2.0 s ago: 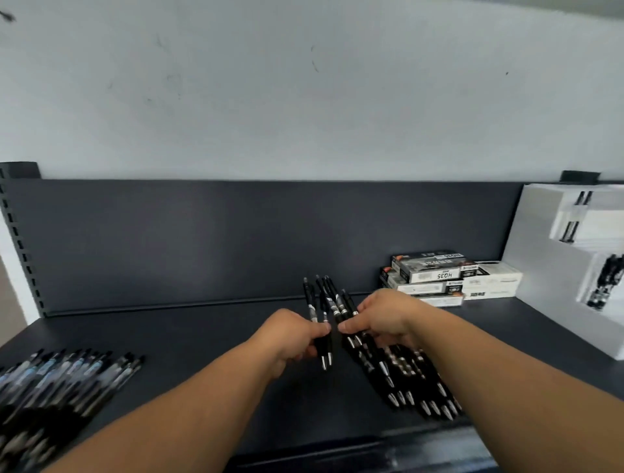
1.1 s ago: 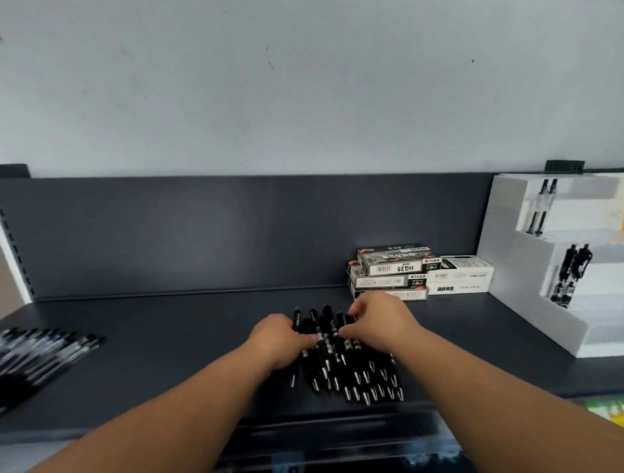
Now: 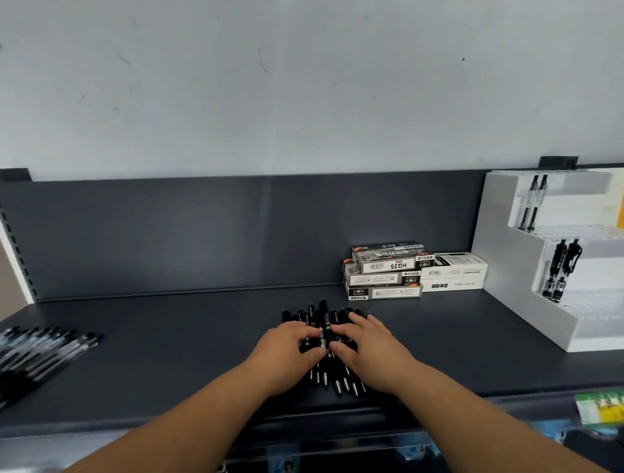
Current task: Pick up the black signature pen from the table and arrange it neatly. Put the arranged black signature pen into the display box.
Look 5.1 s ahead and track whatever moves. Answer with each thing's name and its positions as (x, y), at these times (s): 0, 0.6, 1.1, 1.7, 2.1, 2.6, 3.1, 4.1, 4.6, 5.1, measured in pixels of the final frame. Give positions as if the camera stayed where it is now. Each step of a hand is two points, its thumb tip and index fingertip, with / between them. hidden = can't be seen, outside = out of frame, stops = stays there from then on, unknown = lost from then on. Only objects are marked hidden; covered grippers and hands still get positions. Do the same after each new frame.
pile of black pens: (327, 349) (327, 349) (330, 349) (351, 354) (347, 358) (336, 346) stops
bunch of black pens: hidden hidden hidden hidden hidden (366, 334) (380, 315) outside outside (550, 249)
left hand: (326, 342)/(324, 320) (331, 377)/(325, 331) (336, 362)/(325, 331) (351, 322)/(350, 308) (364, 337)/(345, 346) (369, 341)/(355, 354) (376, 332)/(367, 344) outside outside (568, 265)/(577, 262)
right hand: (330, 342)/(329, 320) (329, 351)/(327, 326) (341, 335)/(333, 326) (387, 335)/(392, 326) (365, 342)/(389, 358) (375, 345)/(393, 354) (380, 333)/(372, 338) outside outside (623, 255)/(616, 250)

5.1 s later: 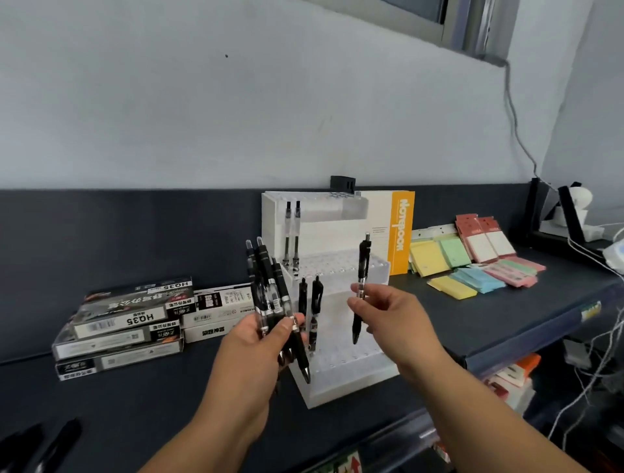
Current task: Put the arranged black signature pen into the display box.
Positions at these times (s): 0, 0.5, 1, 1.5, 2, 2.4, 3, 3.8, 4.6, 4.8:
bunch of black pens: (273, 297) (269, 294) (271, 296) (276, 296) (319, 299) (296, 282) (286, 290) (317, 299) (290, 288) (294, 288)
black retractable pen: (361, 289) (334, 289) (331, 312) (330, 309) (333, 307) stops
black retractable pen: hidden hidden hidden hidden (381, 313) (394, 280) (361, 307) (405, 305) stops
black retractable pen: hidden hidden hidden hidden hidden hidden hidden (328, 283) (350, 304) (351, 305)
left hand: (289, 316)/(298, 313) (288, 311)/(295, 307) (290, 314)/(296, 307) (295, 313)/(301, 306) (333, 322)/(339, 310) (313, 307)/(317, 292) (303, 315)/(309, 301) (327, 325)/(337, 310) (303, 303)/(311, 293) (306, 305)/(315, 294)
right hand: (349, 295)/(348, 287) (326, 299)/(326, 292) (318, 315)/(321, 307) (324, 288)/(325, 285) (335, 284)/(329, 280) (354, 258)/(361, 259) (335, 297)/(339, 294) (334, 273)/(327, 276) (342, 296)/(347, 297) (346, 292)/(352, 300)

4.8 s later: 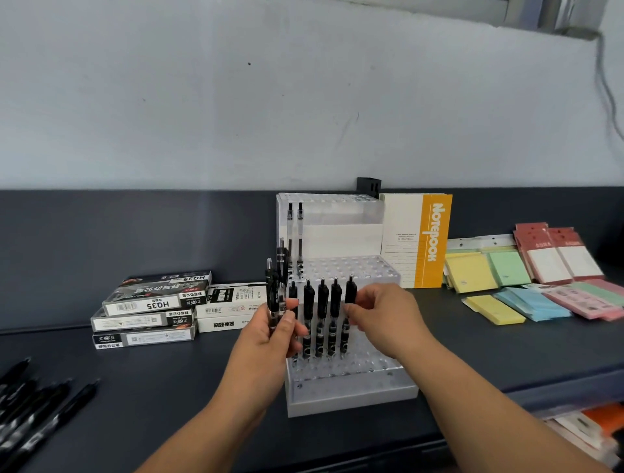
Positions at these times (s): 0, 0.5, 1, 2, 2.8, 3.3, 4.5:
bunch of black pens: (278, 291) (296, 295) (293, 299) (354, 272) (360, 315) (358, 317) (360, 312)
black retractable pen: hidden hidden (357, 294) (359, 315) (374, 313) stops
left hand: (288, 310)/(300, 300) (304, 317)/(317, 309) (308, 304)/(316, 307) (363, 273)/(362, 266) (372, 295)/(368, 281) (362, 275)/(362, 277) outside
right hand: (343, 301)/(349, 310) (344, 278)/(348, 285) (360, 269)/(361, 264) (358, 300)/(362, 306) (370, 289)/(366, 285) (364, 291)/(362, 285) (49, 424)/(76, 377)

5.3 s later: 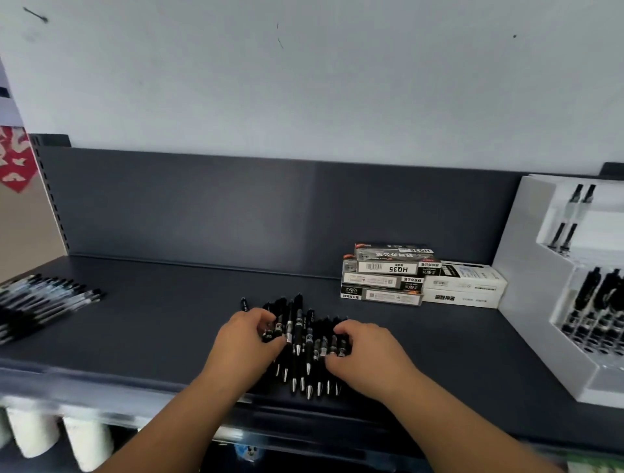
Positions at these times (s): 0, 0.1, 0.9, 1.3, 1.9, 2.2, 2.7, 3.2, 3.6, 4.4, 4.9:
bunch of black pens: hidden hidden (270, 330) (272, 329) (346, 286) (428, 291) (563, 294) outside outside outside outside
black retractable pen: hidden hidden (344, 340) (351, 336) (379, 303) (457, 317) outside outside outside outside outside
left hand: (285, 333)/(275, 313) (279, 328)/(262, 305) (275, 326)/(249, 331) (281, 329)/(256, 330) (358, 296)/(362, 293) (439, 299)/(441, 293) (588, 305)/(583, 294) outside outside outside outside
right hand: (322, 352)/(329, 320) (324, 354)/(334, 317) (338, 346)/(350, 352) (352, 338)/(361, 355) (377, 312)/(369, 316) (447, 319)/(438, 317) (621, 316)/outside outside outside outside outside

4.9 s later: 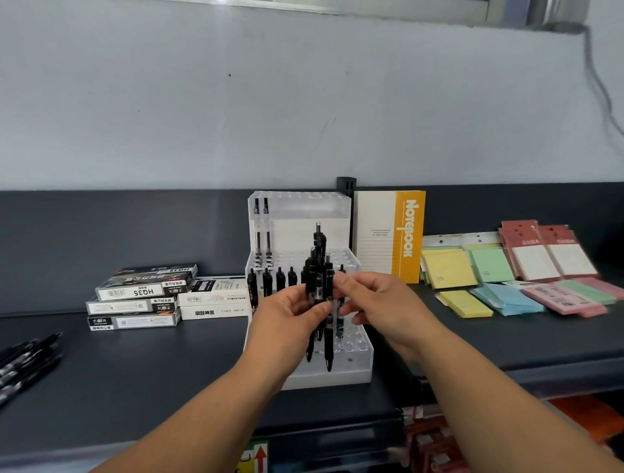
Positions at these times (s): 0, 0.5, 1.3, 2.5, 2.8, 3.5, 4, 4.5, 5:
bunch of black pens: (317, 293) (313, 289) (303, 289) (275, 314) (227, 290) (239, 289) (249, 305) stops
black retractable pen: (330, 312) (366, 286) (351, 301) hidden hidden (345, 296) stops
black retractable pen: hidden hidden hidden (289, 279) (282, 282) (268, 293) (265, 306) (267, 308) (264, 297)
left hand: (328, 306)/(329, 287) (329, 305)/(322, 291) (317, 306)/(314, 291) (293, 317)/(299, 303) (245, 292)/(244, 270) (248, 292)/(248, 277) (254, 314)/(253, 303) (255, 317)/(253, 308) (230, 328)/(225, 310)
right hand: (333, 275)/(326, 285) (372, 260)/(374, 247) (347, 293)/(344, 289) (282, 271)/(278, 270) (275, 267)/(281, 263) (265, 282)/(267, 284) (262, 294)/(269, 290) (262, 298)/(270, 292) (231, 304)/(246, 306)

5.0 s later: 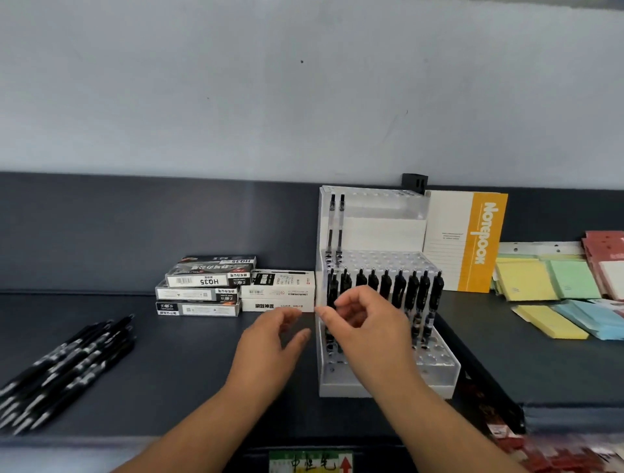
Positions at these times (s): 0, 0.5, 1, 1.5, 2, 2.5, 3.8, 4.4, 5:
bunch of black pens: hidden hidden hidden (45, 353) (48, 341) (52, 335) (288, 297) (307, 293) (301, 293)
black retractable pen: hidden hidden hidden (92, 363) (105, 364) (120, 359) (299, 307) (381, 291) (357, 314)
left hand: (308, 329)/(300, 309) (165, 371)/(148, 336) (10, 372)/(8, 347) (51, 360)/(36, 374) (47, 358)/(34, 373) (50, 345)/(37, 361) (298, 322)/(304, 316) (320, 315)/(319, 302) (312, 312)/(307, 301)
right hand: (319, 307)/(334, 309) (189, 377)/(204, 326) (45, 387)/(84, 349) (56, 371)/(104, 342) (85, 371)/(121, 342) (98, 359)/(136, 339) (307, 314)/(307, 313) (373, 298)/(380, 285) (351, 325)/(356, 318)

